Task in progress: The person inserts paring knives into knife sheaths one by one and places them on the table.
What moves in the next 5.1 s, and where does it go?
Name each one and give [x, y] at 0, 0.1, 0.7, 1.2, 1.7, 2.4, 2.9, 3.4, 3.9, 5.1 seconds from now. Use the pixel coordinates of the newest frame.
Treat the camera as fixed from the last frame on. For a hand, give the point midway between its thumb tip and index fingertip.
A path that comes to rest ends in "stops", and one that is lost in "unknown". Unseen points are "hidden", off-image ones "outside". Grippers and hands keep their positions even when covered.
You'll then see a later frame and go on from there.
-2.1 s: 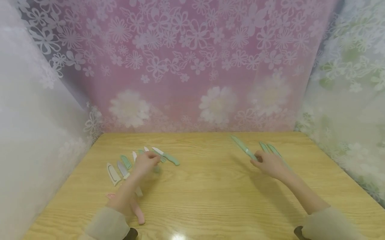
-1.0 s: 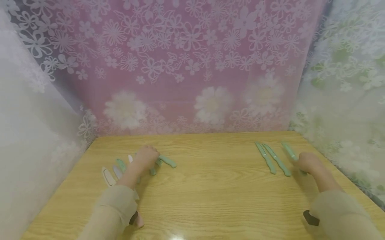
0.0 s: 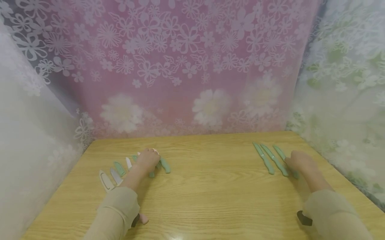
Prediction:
green paring knife with white blade: [162, 161] [162, 161] [162, 161] [162, 161] [162, 161] [160, 160] [159, 158] [166, 162] [176, 158] [192, 170]
green knife sheath: hidden hidden hidden hidden [154, 159] [144, 146] [147, 145] [149, 148] [154, 149] [164, 152]
left hand: [160, 164] [160, 163] [159, 163] [159, 162] [155, 160] [152, 147] [151, 144] [156, 144] [160, 145] [170, 149]
right hand: [293, 161] [292, 160] [272, 151] [238, 149] [202, 152] [172, 165] [168, 167] [174, 171] [183, 165] [195, 172]

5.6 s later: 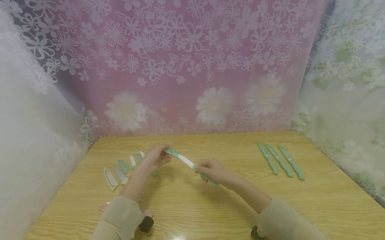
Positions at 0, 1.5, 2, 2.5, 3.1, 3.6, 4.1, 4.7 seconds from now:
green paring knife with white blade: [197, 168] [197, 165] [196, 167] [196, 168] [196, 167] [196, 167] [196, 167] [230, 156]
green knife sheath: [170, 152] [177, 153] [177, 155] [179, 157] [181, 157] [185, 160] [184, 159] [216, 148]
left hand: [175, 147] [181, 148] [181, 150] [183, 151] [185, 152] [189, 155] [188, 155] [190, 157]
right hand: [200, 171] [200, 169] [199, 171] [199, 171] [199, 170] [199, 170] [203, 174] [242, 162]

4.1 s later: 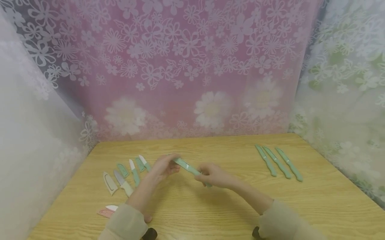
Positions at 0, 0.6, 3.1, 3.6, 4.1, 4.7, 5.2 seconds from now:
green paring knife with white blade: [193, 171] [228, 160] [297, 162] stops
green knife sheath: [181, 163] [213, 152] [290, 153] stops
green knife sheath: [140, 164] [140, 164] hidden [150, 158] [152, 158] [144, 151] [136, 147]
left hand: [185, 158] [187, 161] [148, 167] [151, 164] [151, 166] [147, 154] [146, 150]
right hand: [200, 178] [240, 166] [305, 166] [303, 164] [301, 164] [263, 153] [214, 152]

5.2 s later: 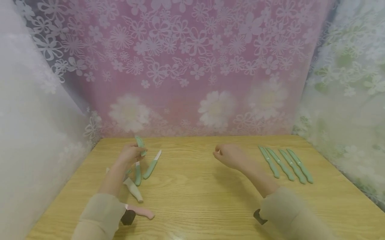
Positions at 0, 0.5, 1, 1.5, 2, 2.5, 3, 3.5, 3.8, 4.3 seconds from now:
green paring knife with white blade: [153, 165] [153, 165] [151, 168] [158, 163] [166, 165] [178, 161] [182, 165] stops
green knife sheath: [140, 144] [134, 150] [133, 151] [133, 152] [139, 153] [146, 150] [152, 148] [161, 148] stops
left hand: [150, 148] [143, 149] [142, 150] [143, 150] [147, 151] [152, 148] [160, 147] [167, 146] stops
right hand: [218, 152] [179, 157] [154, 166] [160, 170] [172, 172] [181, 165] [184, 165] stops

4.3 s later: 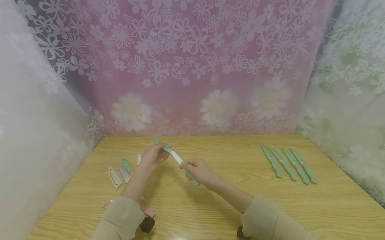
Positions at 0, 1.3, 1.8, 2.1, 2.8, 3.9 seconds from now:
green knife sheath: [164, 147] [167, 149] [167, 149] [167, 149] [169, 151] [172, 152]

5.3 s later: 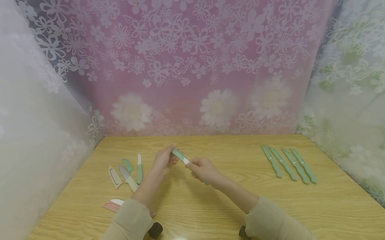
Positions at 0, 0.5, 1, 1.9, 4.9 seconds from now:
left hand: [180, 148] [180, 147] [182, 148] [184, 150] [132, 164]
right hand: [191, 168] [191, 168] [191, 167] [192, 166] [295, 152]

